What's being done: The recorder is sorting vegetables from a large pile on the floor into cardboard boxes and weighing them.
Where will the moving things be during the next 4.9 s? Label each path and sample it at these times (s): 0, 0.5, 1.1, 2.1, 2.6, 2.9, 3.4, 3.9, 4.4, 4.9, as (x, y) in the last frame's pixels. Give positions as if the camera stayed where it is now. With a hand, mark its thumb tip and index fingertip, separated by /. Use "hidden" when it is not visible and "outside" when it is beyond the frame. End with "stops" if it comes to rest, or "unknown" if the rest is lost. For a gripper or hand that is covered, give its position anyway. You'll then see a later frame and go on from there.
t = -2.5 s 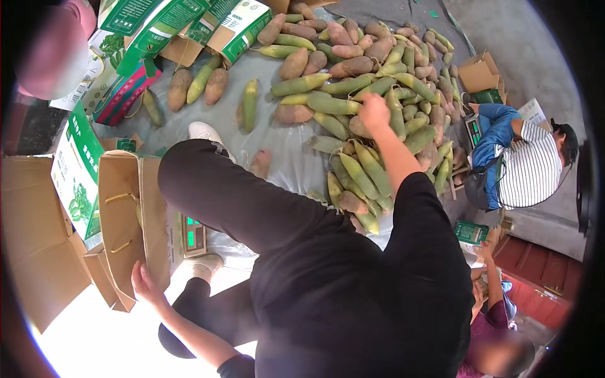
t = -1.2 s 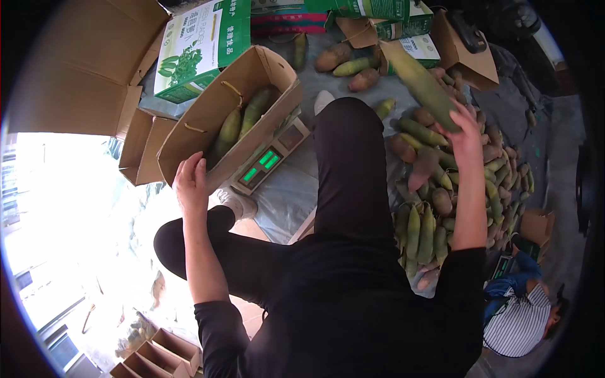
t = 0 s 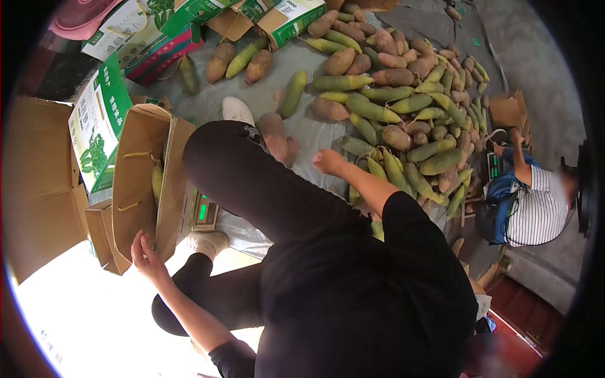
cardboard gift box with yellow handles: (151, 184) (150, 186) (153, 183) (148, 189) (151, 184) (153, 177) (144, 183) (149, 205) (153, 180) (152, 183)
reddish sweet potato: (289, 151) (289, 151) (289, 151) (289, 151) (275, 158) (282, 146) (271, 128) (98, 160) hidden hidden
left hand: (141, 238)/(141, 233) (139, 241)/(137, 235) (139, 238)/(138, 231) (142, 240)/(140, 232) (138, 238)/(136, 232) (150, 240)/(149, 234) (163, 240)/(161, 237) (158, 240)/(158, 237) (158, 240)/(157, 235) (147, 239)/(145, 232)
right hand: (315, 163)/(317, 165) (313, 171)/(315, 171) (316, 172)/(318, 172) (306, 167)/(308, 166) (286, 162)/(278, 157) (289, 167)/(284, 164) (297, 143)/(297, 117) (133, 152)/(113, 124) (140, 213)/(132, 196) (266, 114)/(258, 104)

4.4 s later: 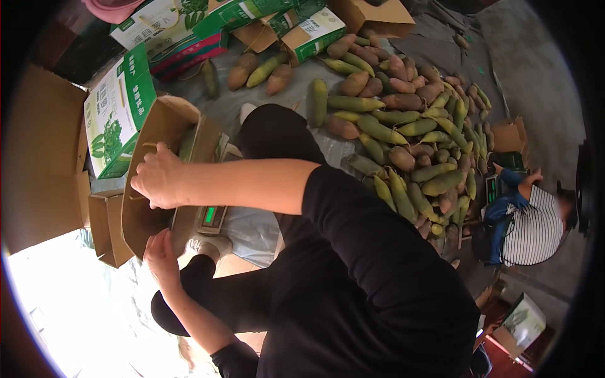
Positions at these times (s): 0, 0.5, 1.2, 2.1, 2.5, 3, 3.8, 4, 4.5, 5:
cardboard gift box with yellow handles: (168, 175) (165, 178) (169, 177) (170, 177) (166, 186) (160, 197) (178, 188) (174, 187) (172, 182) (166, 180)
long green radish: (318, 102) (318, 102) (318, 102) (318, 102) (318, 102) (318, 102) (318, 102) (308, 96) (163, 92) (173, 160)
left hand: (166, 235)/(166, 230) (154, 233)/(152, 226) (119, 248)/(117, 240) (133, 239)/(140, 252) (132, 244)/(138, 259) (130, 252)/(137, 264) (136, 245)/(143, 258) (137, 251)/(143, 264) (139, 245)/(145, 257) (140, 245)/(146, 255)
right hand: (154, 205)/(147, 187) (284, 125)/(278, 115) (299, 153)/(296, 149) (184, 101)/(192, 91) (234, 54)/(235, 50) (321, 129)/(326, 130) (314, 111)/(322, 115) (309, 106)/(315, 108) (197, 90)/(182, 67) (160, 125)/(155, 108)

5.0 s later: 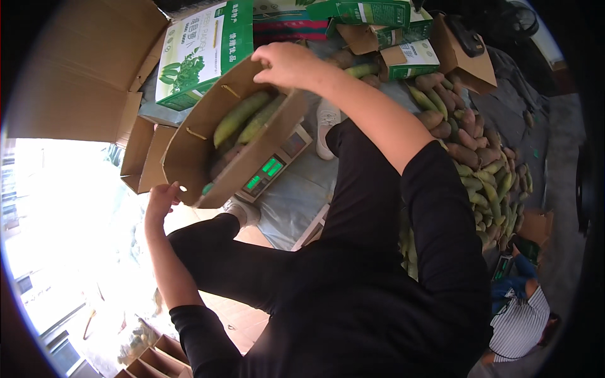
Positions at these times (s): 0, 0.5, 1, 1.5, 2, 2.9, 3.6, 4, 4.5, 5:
cardboard gift box with yellow handles: (236, 132) (236, 131) (205, 132) (153, 241) (233, 320) hidden hidden hidden hidden hidden
left hand: (177, 182)/(178, 195) (187, 184)/(187, 194) (156, 193)/(158, 189) (160, 293)/(156, 292) (219, 351)/(219, 356) (184, 204)/(180, 196) (197, 185)/(195, 179) (195, 191)/(192, 185) (191, 197)/(189, 193) (181, 215)/(180, 212)
right hand: (257, 79)/(257, 61) (291, 83)/(300, 75) (270, 65)/(278, 61) (167, 177)/(170, 168) (238, 299)/(237, 293) (260, 56)/(259, 58) outside outside outside outside/(407, 2)

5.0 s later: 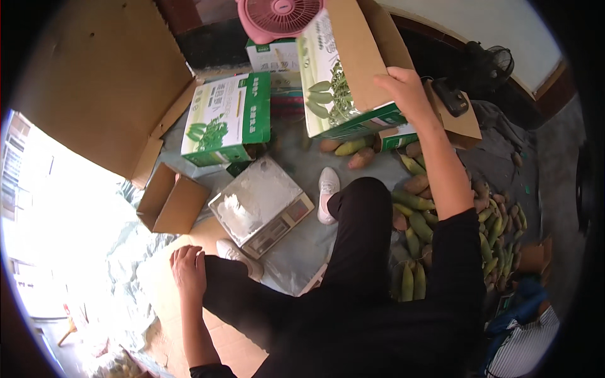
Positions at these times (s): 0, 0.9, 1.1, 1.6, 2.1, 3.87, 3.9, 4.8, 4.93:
cardboard gift box with yellow handles: (354, 71) (234, 195) (245, 190) (254, 191) (253, 190) (247, 191) (248, 192) stops
brown sweet potato: hidden hidden hidden (379, 225) (370, 230) (230, 195) (230, 200) hidden hidden
left hand: (201, 253)/(199, 251) (194, 263)/(194, 261) (195, 260)/(195, 259) (204, 254)/(200, 244) (229, 232)/(223, 213) (233, 232)/(227, 228) stops
right hand: (380, 77)/(388, 89) (281, 193)/(282, 189) (292, 177)/(286, 170) (365, 178)/(363, 171) (361, 245)/(366, 245) (240, 202)/(225, 183) (237, 207)/(223, 191) (418, 222)/(428, 214) (430, 247)/(443, 247)

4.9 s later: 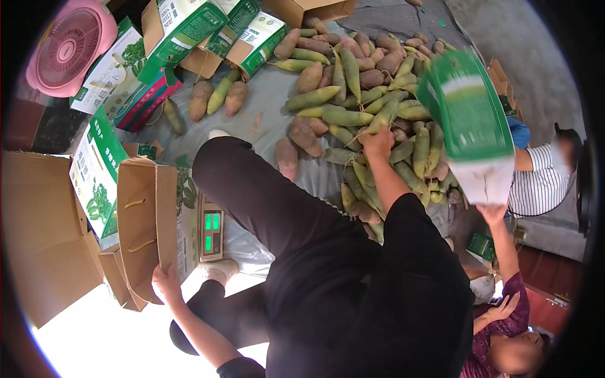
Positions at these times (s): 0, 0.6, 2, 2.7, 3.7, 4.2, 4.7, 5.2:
green radish: (384, 115) (384, 115) (384, 115) (381, 115) (373, 103) (160, 112) (154, 238) hidden
right hand: (365, 133)/(380, 124) (373, 156)/(389, 153) (138, 212)/(130, 209) (350, 128)/(348, 119) (361, 90)/(355, 91) (151, 72)/(146, 83) (118, 209)/(112, 197) (316, 115)/(315, 112)

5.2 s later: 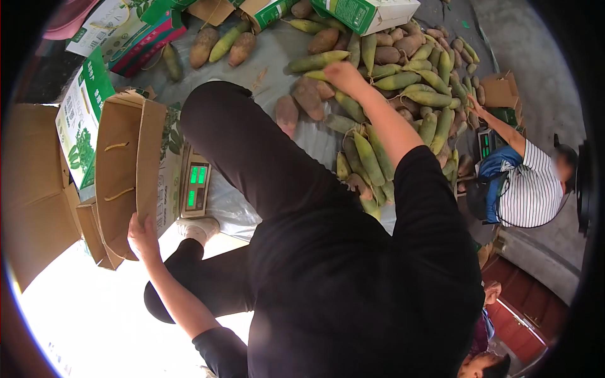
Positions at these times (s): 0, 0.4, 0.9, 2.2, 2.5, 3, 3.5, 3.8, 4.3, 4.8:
cardboard gift box with yellow handles: (135, 172) (134, 179) (134, 175) (128, 184) (132, 176) (135, 172) (135, 175) (133, 176) (121, 186) (122, 198)
green radish: (380, 151) (380, 147) (379, 147) (112, 157) (138, 157) stops
thick green radish: hidden hidden hidden hidden hidden (381, 153) (376, 142) (369, 150) (313, 116) (64, 197)
left hand: (146, 218)/(140, 215) (145, 224)/(140, 222) (146, 221)/(142, 218) (150, 221)/(150, 217) (151, 223)/(147, 217) (137, 220)/(132, 215) (127, 229)/(126, 225) (129, 226)/(128, 223) (124, 229)/(122, 226) (106, 247)/(102, 242)
right hand: (325, 77)/(324, 74) (357, 143)/(362, 137) (359, 156)/(363, 143) (110, 163)/(91, 164) (144, 94)/(132, 86) (345, 90)/(343, 83) (377, 154)/(387, 146) (368, 155)/(378, 153) (336, 99)/(327, 101) (99, 126)/(102, 123)

